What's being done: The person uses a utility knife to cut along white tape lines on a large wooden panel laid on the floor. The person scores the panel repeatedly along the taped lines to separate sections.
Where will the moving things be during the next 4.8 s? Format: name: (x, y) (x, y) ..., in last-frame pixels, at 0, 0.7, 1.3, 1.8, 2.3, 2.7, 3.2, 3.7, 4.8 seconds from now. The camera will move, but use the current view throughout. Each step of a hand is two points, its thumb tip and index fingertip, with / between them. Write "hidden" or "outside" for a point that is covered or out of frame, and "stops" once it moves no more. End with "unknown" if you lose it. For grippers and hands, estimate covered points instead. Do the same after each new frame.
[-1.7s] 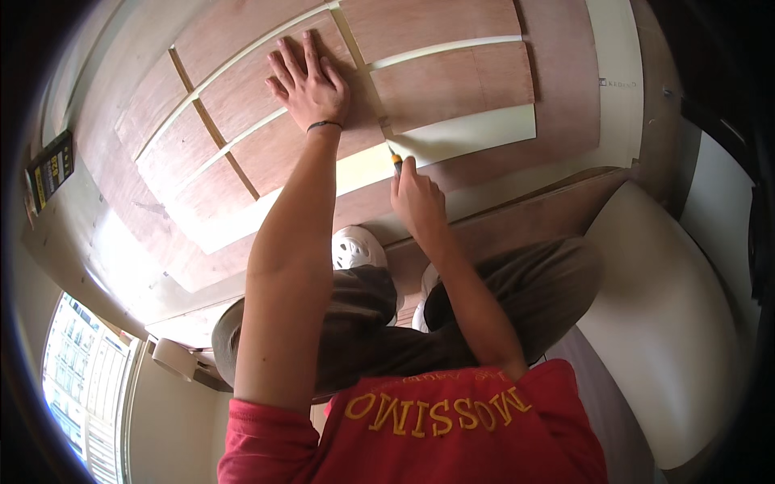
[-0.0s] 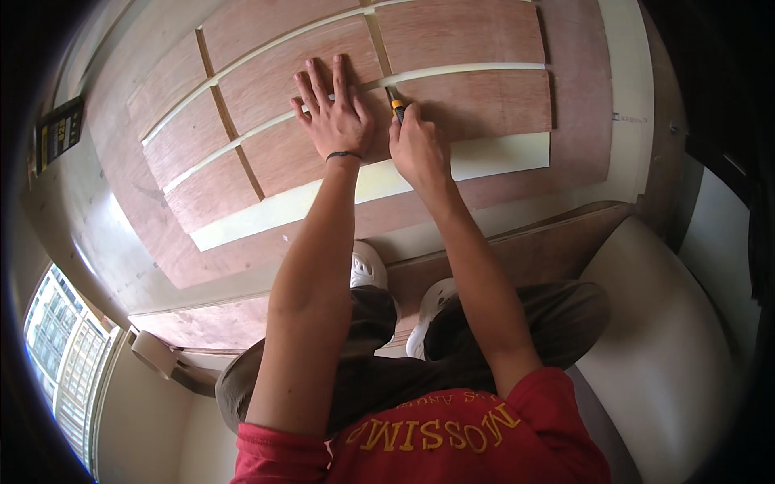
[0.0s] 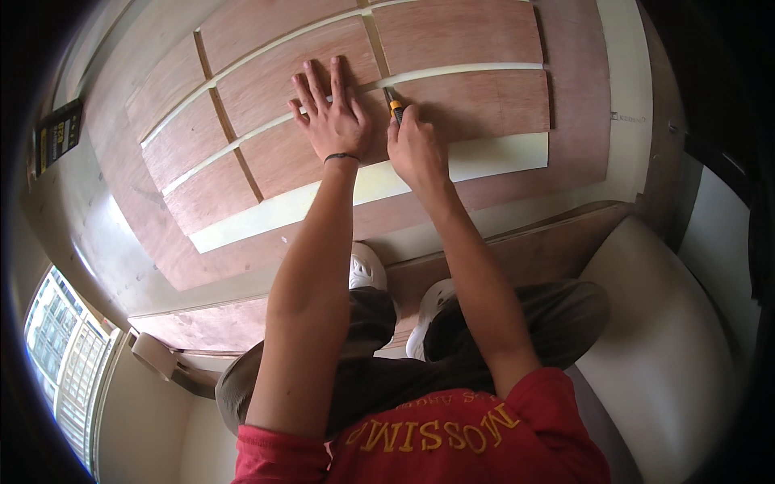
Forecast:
yellow and black utility knife: (396, 106) (390, 106) (392, 104) (392, 104) (394, 104) (391, 101) (396, 114) (407, 168) (391, 103)
right hand: (392, 122)/(406, 123) (388, 122)/(401, 126) (388, 120)/(401, 121) (388, 121)/(401, 119) (389, 119)/(402, 121) (388, 116)/(400, 119) (391, 128)/(405, 130) (408, 187)/(415, 184) (388, 122)/(403, 116)

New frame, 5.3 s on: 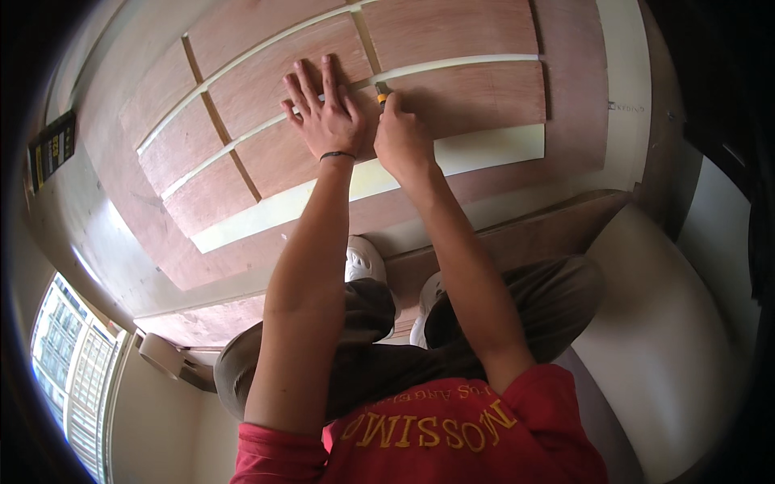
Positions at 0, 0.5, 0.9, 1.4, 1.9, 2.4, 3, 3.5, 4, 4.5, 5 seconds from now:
yellow and black utility knife: (383, 98) (393, 123) (404, 156) (408, 177) (404, 135) (389, 105) (386, 103) (394, 133) (404, 172) (412, 154) (388, 105)
right hand: (380, 115)/(393, 106) (394, 139)/(401, 133) (407, 173)/(413, 167) (411, 190)/(416, 184) (400, 153)/(412, 147) (387, 118)/(399, 115) (387, 122)/(396, 113) (399, 157)/(405, 150) (402, 185)/(412, 183) (407, 171)/(419, 167) (384, 119)/(398, 115)

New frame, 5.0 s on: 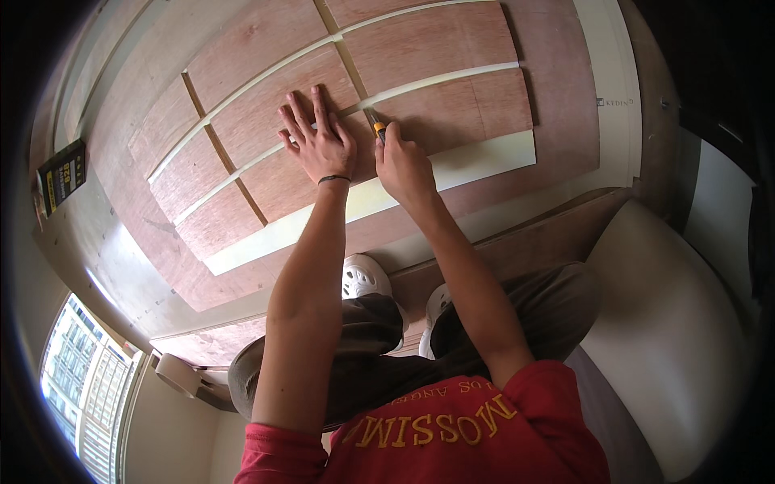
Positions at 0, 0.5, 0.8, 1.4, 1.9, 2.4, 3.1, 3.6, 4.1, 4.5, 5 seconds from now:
yellow and black utility knife: (379, 127) (377, 127) (378, 128) (382, 139) (400, 181) (421, 221) (389, 155) (385, 149) (386, 150) (385, 153) (400, 182)
right hand: (377, 141)/(390, 136) (376, 141)/(388, 137) (375, 141)/(388, 137) (380, 155)/(391, 152) (403, 196)/(409, 193) (419, 233)/(429, 228) (385, 168)/(399, 166) (382, 165)/(396, 156) (383, 167)/(396, 158) (388, 171)/(395, 167) (402, 198)/(409, 194)

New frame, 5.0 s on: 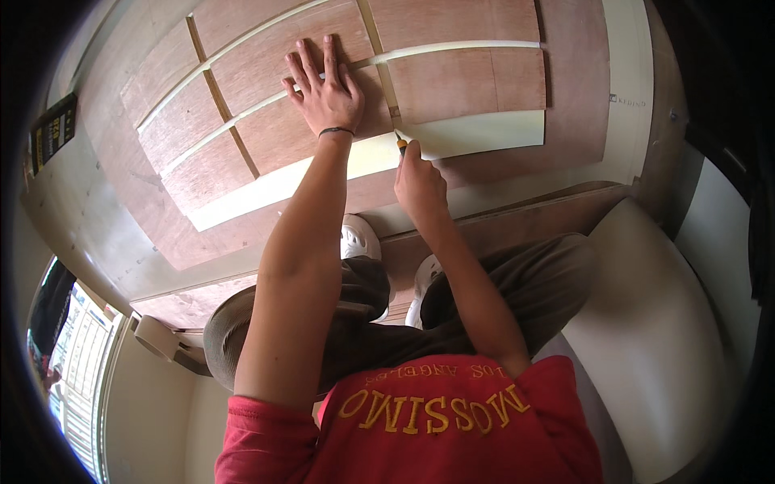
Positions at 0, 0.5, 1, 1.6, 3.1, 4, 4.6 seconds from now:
yellow and black utility knife: (402, 144) (411, 174) (404, 137) (388, 101) (419, 184) (496, 152) (508, 163)
right hand: (402, 161)/(409, 157) (410, 189)/(422, 180) (400, 154)/(413, 153) (383, 116)/(396, 117) (415, 196)/(426, 191) (497, 133)/(508, 138) (509, 140)/(520, 144)

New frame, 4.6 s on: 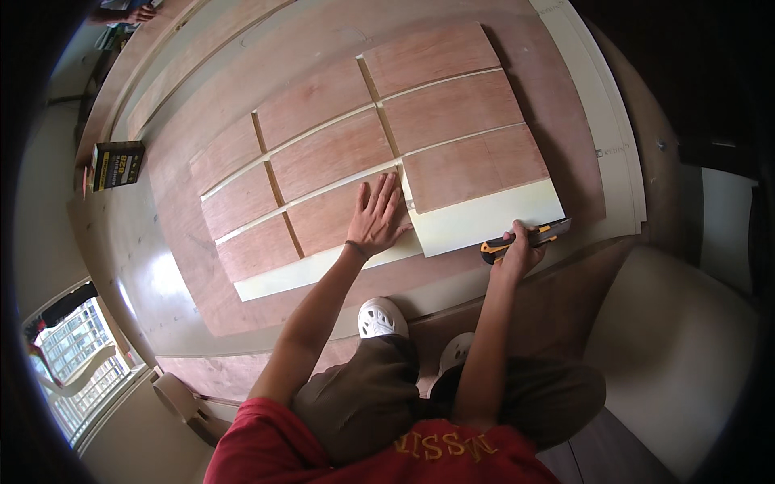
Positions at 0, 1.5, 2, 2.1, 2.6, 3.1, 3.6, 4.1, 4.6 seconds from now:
yellow and black utility knife: (517, 241) (397, 159) (395, 155) (397, 159) (401, 170) (408, 178) (407, 184) (420, 186) (405, 174)
right hand: (514, 219)/(526, 222) (395, 172)/(407, 164) (394, 170)/(403, 165) (396, 176)/(403, 169) (400, 182)/(406, 181) (402, 189)/(412, 190) (408, 198)/(418, 199) (413, 201)/(424, 201) (402, 184)/(412, 182)

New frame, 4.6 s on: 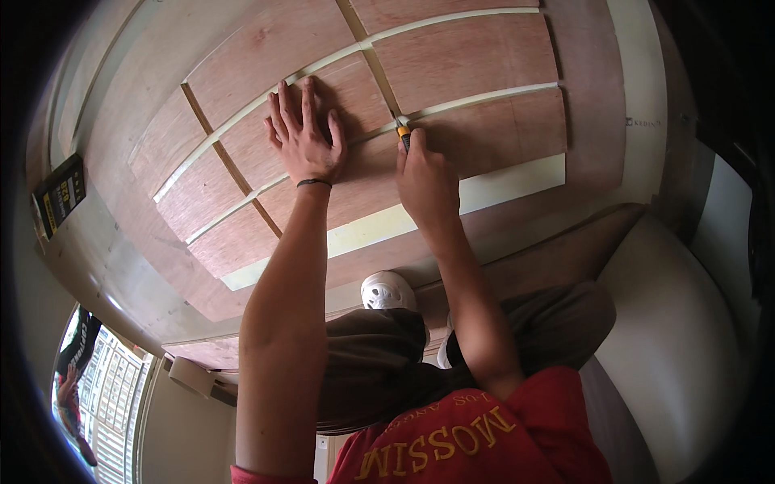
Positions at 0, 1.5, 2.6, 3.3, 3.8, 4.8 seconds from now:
yellow and black utility knife: (403, 132) (405, 136) (513, 158) (449, 87) (419, 33) (401, 59)
narrow three-tile plywood panel section: (466, 59) (466, 59) (463, 59) (485, 33) (488, 14) (484, 17)
left hand: (332, 111)/(308, 78) (333, 110)/(310, 77) (329, 113)/(306, 81) (333, 117)/(310, 85) (302, 85)/(275, 59) (291, 58)/(261, 35)
right hand: (400, 147)/(412, 142) (402, 153)/(415, 152) (519, 127)/(522, 141) (431, 95)/(468, 83) (406, 50)/(432, 41) (391, 76)/(413, 73)

